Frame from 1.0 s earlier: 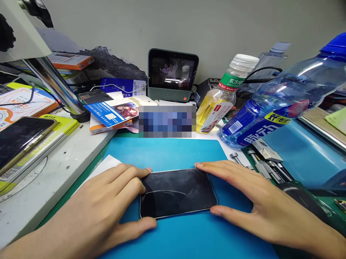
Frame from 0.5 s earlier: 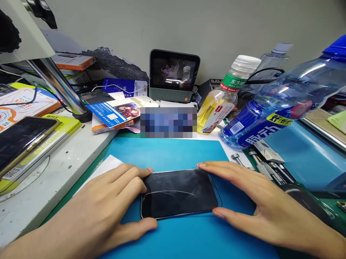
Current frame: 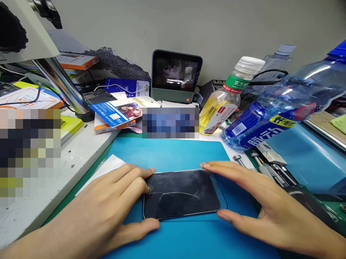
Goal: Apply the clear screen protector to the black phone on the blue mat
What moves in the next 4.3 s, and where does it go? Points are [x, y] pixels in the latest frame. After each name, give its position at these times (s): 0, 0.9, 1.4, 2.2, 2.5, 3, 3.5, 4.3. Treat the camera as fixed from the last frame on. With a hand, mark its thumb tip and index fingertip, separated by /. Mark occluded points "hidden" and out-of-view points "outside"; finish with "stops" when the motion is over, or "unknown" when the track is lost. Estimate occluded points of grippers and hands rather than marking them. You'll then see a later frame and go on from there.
clear screen protector: [185, 193] [180, 195] [179, 196] [177, 196] [181, 192] [177, 190] stops
left hand: [158, 217]/[143, 202] [154, 219]/[145, 198] [149, 215]/[144, 196] [150, 215]/[144, 197] [154, 219]/[147, 197] [149, 207]/[155, 159] [150, 209]/[158, 160] [151, 207]/[152, 153]
right hand: [218, 208]/[204, 167] [215, 211]/[202, 169] [216, 213]/[200, 170] [216, 221]/[198, 170] [217, 209]/[203, 162] outside/[140, 200] [198, 234]/[185, 195] [154, 254]/[138, 192]

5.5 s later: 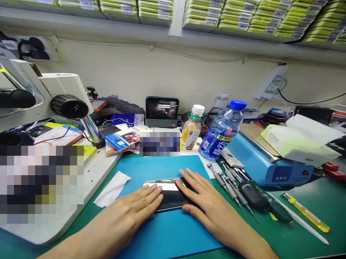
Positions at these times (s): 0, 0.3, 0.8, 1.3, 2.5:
left hand: [147, 210]/[167, 198] [155, 234]/[170, 214] [173, 212]/[185, 191] [153, 240]/[161, 201] [161, 216]/[175, 196]
right hand: [183, 206]/[174, 181] [183, 205]/[174, 182] [184, 208]/[180, 178] [182, 211]/[177, 182] [176, 185]/[166, 179]

